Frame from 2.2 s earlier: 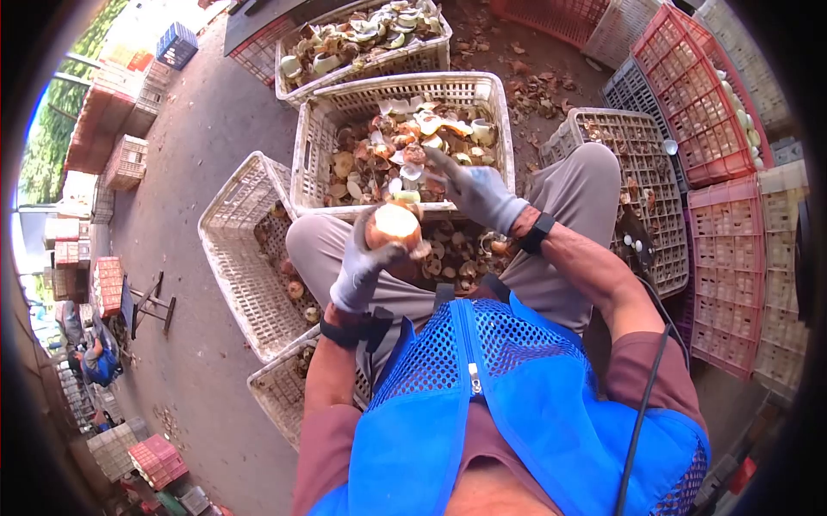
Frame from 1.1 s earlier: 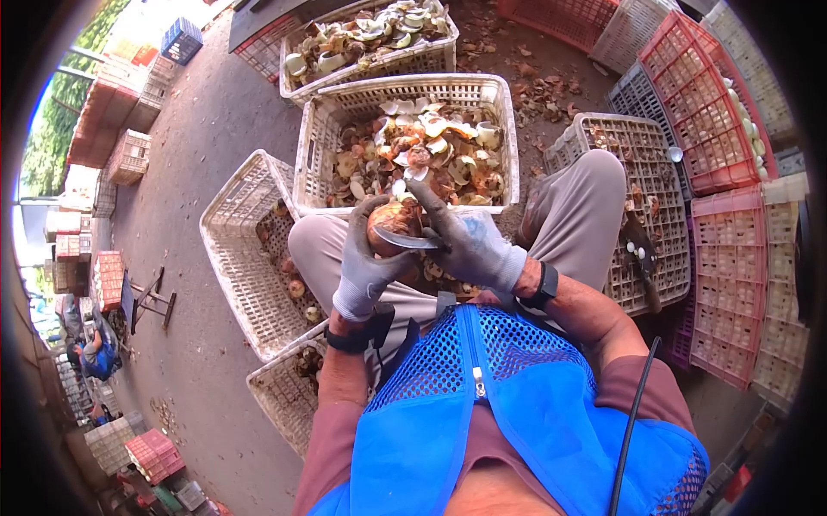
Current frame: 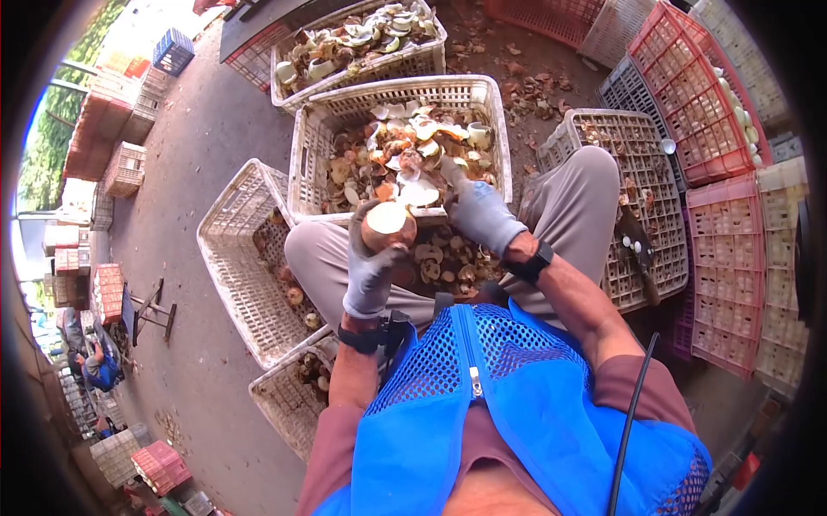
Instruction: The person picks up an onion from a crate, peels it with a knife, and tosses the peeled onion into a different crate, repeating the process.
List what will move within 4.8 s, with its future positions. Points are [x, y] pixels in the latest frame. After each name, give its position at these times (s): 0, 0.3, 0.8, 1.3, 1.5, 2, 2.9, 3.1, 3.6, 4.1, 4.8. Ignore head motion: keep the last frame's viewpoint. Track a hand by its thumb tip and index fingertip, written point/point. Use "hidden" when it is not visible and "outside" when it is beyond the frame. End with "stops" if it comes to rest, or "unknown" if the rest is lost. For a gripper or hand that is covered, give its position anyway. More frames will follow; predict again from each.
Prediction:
onion: [388, 227] [377, 217] [352, 209] [362, 214] [357, 212] [356, 211] [376, 209] [377, 217] [397, 220] [379, 216] [379, 230]
small knife: [443, 168] [420, 239] [404, 244] [401, 232] [398, 224] [407, 211] [408, 221] [412, 235] [412, 241] [417, 238] [420, 229]
left hand: [404, 251]/[379, 202] [382, 240]/[367, 197] [319, 227]/[357, 190] [358, 234]/[355, 194] [367, 231]/[335, 193] [339, 227]/[351, 206] [358, 226]/[368, 208] [364, 228]/[366, 202] [389, 244]/[386, 207] [375, 231]/[369, 204] [394, 247]/[369, 205]
right hand: [450, 198]/[446, 159] [419, 250]/[420, 189] [417, 261]/[423, 194] [412, 238]/[401, 190] [402, 240]/[389, 188] [405, 238]/[386, 220] [419, 230]/[407, 211] [422, 249]/[409, 229] [423, 252]/[421, 244] [433, 251]/[424, 218] [421, 242]/[405, 223]

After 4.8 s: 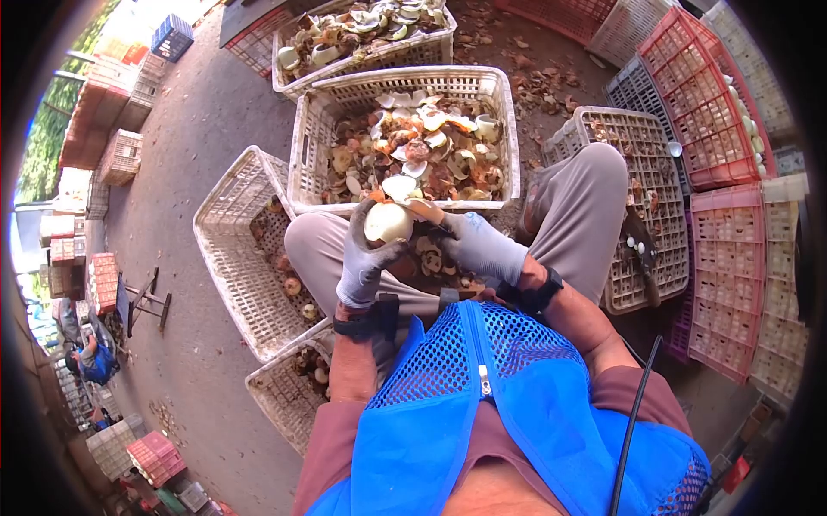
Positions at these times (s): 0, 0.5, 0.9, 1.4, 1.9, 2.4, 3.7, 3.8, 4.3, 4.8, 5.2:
onion: [388, 224] [384, 228] [385, 240] [379, 231] [380, 231] [401, 219] [402, 232] [391, 227] [455, 219] hidden hidden
small knife: [430, 224] [430, 229] [421, 222] [423, 212] [426, 203] [466, 164] [498, 86] [432, 82] [480, 187] [444, 179] [422, 175]
left hand: [404, 242]/[377, 198] [399, 252]/[378, 201] [389, 264]/[381, 207] [382, 234]/[367, 203] [383, 236]/[377, 198] [388, 222]/[388, 182] [408, 258]/[384, 183] [386, 251]/[374, 180] [446, 255]/[394, 182] [376, 243]/[379, 226] [270, 244]/[269, 225]
right hand: [431, 238]/[415, 217] [431, 238]/[411, 213] [443, 252]/[425, 247] [433, 251]/[421, 226] [430, 235]/[424, 236] [434, 198]/[435, 213] [450, 100]/[448, 93] [442, 114]/[446, 99] [466, 208]/[447, 202] unknown

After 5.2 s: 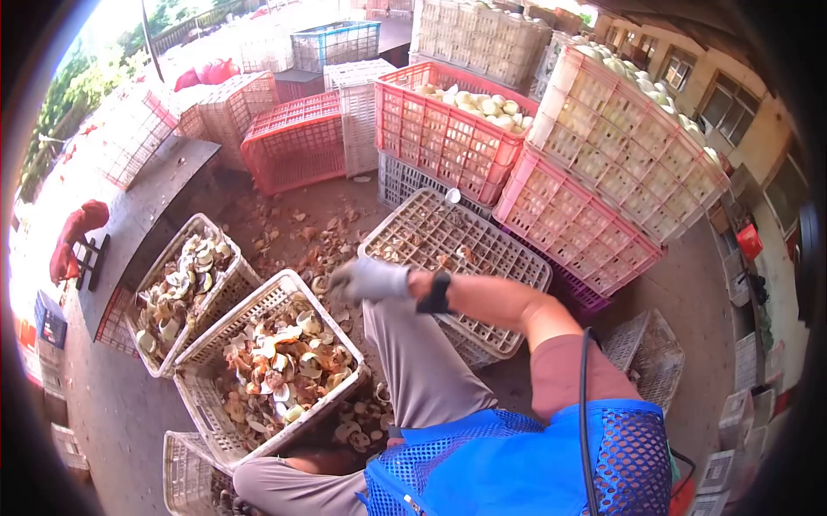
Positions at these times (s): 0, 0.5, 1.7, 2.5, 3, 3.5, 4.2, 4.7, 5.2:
small knife: [278, 406] [268, 408] [266, 407] [247, 402] [279, 415] [278, 461] [303, 424] [268, 425] [285, 441]
onion: hidden hidden [224, 504] [253, 439] [250, 450] [273, 460] [281, 463] [291, 453] [272, 459]
left hand: [226, 503]/[217, 490] outside [216, 513]/[222, 499] [268, 445]/[233, 437] [280, 453]/[241, 440] [303, 467]/[256, 449] [305, 465]/[261, 450] [314, 457]/[261, 441] [297, 470]/[255, 445]
right hand: [336, 296]/[335, 293] [282, 425]/[282, 423] [275, 423]/[279, 422] [263, 417]/[267, 431] [287, 430]/[263, 406] [306, 463]/[259, 425] [314, 420]/[281, 396] [299, 435]/[305, 458] [299, 457]/[267, 429]

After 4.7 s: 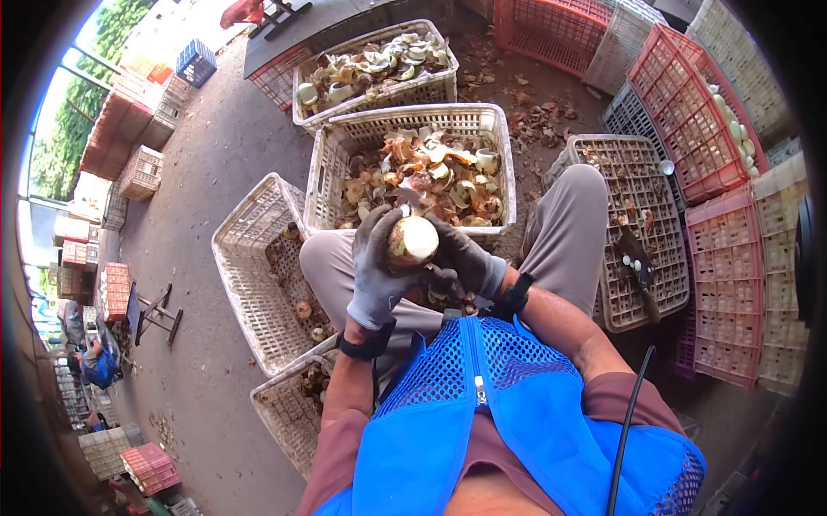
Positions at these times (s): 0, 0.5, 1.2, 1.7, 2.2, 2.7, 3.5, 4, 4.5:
small knife: [411, 201] [417, 226] [419, 253] [424, 193] [424, 235] [402, 257] [412, 258] [404, 246] [419, 218]
onion: [411, 241] [387, 234] [413, 250] [381, 237] [381, 244] [371, 248] [370, 236] [373, 239] [377, 241]
left hand: [424, 262]/[395, 207] [405, 259]/[378, 211] [432, 271]/[402, 222] [383, 259]/[374, 224] [400, 270]/[375, 218] [384, 267]/[360, 221] [349, 255]/[368, 223] [372, 259]/[365, 221] [365, 253]/[370, 221]
right hand: [433, 231]/[417, 256] [417, 249]/[407, 204] [436, 261]/[418, 204] [435, 227]/[422, 194] [411, 249]/[403, 213] [419, 277]/[402, 236] [435, 272]/[413, 219] [422, 262]/[401, 216] [421, 257]/[403, 250]

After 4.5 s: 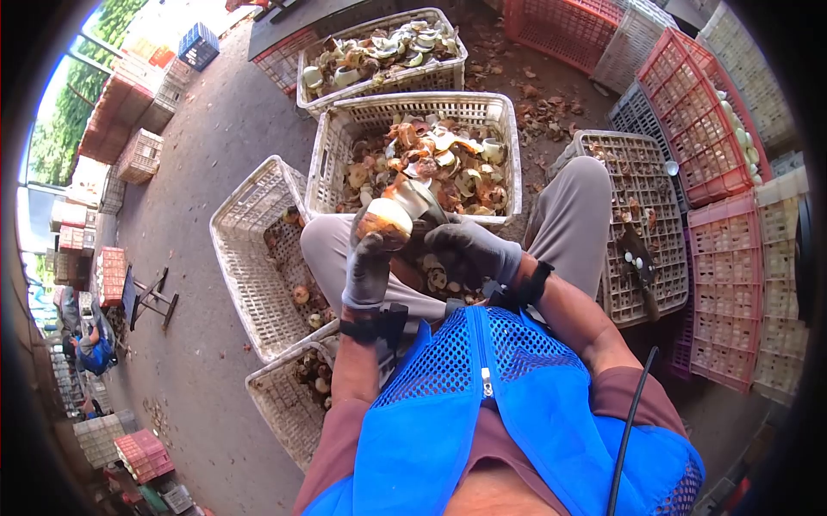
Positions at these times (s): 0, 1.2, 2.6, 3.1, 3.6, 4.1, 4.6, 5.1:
small knife: [428, 203] [438, 173] [430, 241] [425, 219] [429, 239] [431, 237] [442, 238] hidden
onion: [384, 224] [395, 217] [391, 225] [379, 226] [384, 230] [387, 228] [399, 236] [389, 218]
left hand: [372, 236]/[376, 204] [373, 230]/[391, 202] [364, 239]/[391, 204] [351, 245]/[371, 208] [364, 239]/[380, 219] [369, 235]/[382, 222] [390, 256]/[400, 208] [393, 227]/[373, 196]
right hand: [429, 243]/[410, 235] [442, 202]/[446, 150] [447, 251]/[432, 204] [428, 255]/[405, 220] [446, 253]/[420, 212] [451, 266]/[425, 219] [454, 254]/[423, 207] [416, 254]/[421, 204]

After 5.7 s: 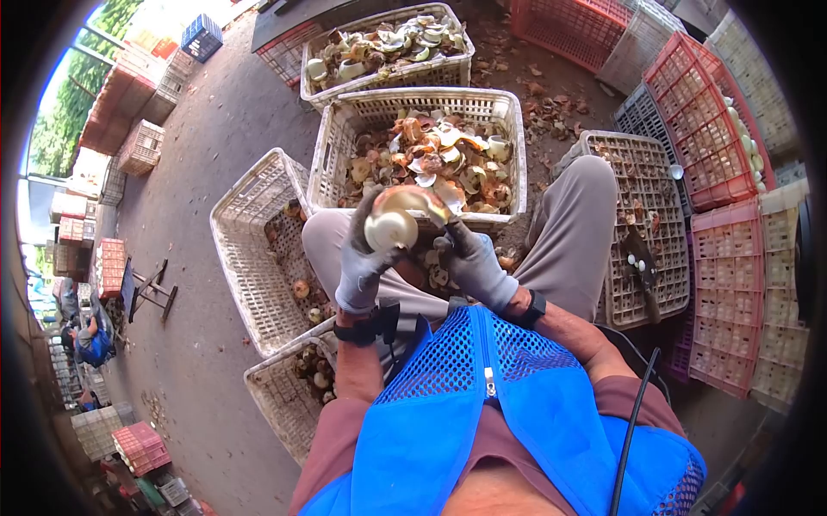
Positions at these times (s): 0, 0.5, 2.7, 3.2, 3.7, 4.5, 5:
small knife: hidden [430, 160] [439, 177] [419, 181] [426, 186] [391, 185] [394, 186]
onion: hidden hidden hidden [323, 275] [323, 275] [307, 241] [306, 239]
left hand: [409, 249]/[374, 189] [355, 232]/[382, 202] [247, 286]/[244, 270] [253, 409]/[254, 406] [280, 397]/[278, 395] [310, 252]/[298, 238] [301, 237]/[303, 235]
right hand: [438, 244]/[434, 197] [436, 184]/[437, 157] [432, 189]/[423, 198] [414, 199]/[413, 200] [418, 204]/[418, 201] [388, 210]/[394, 208] [389, 209]/[395, 205]

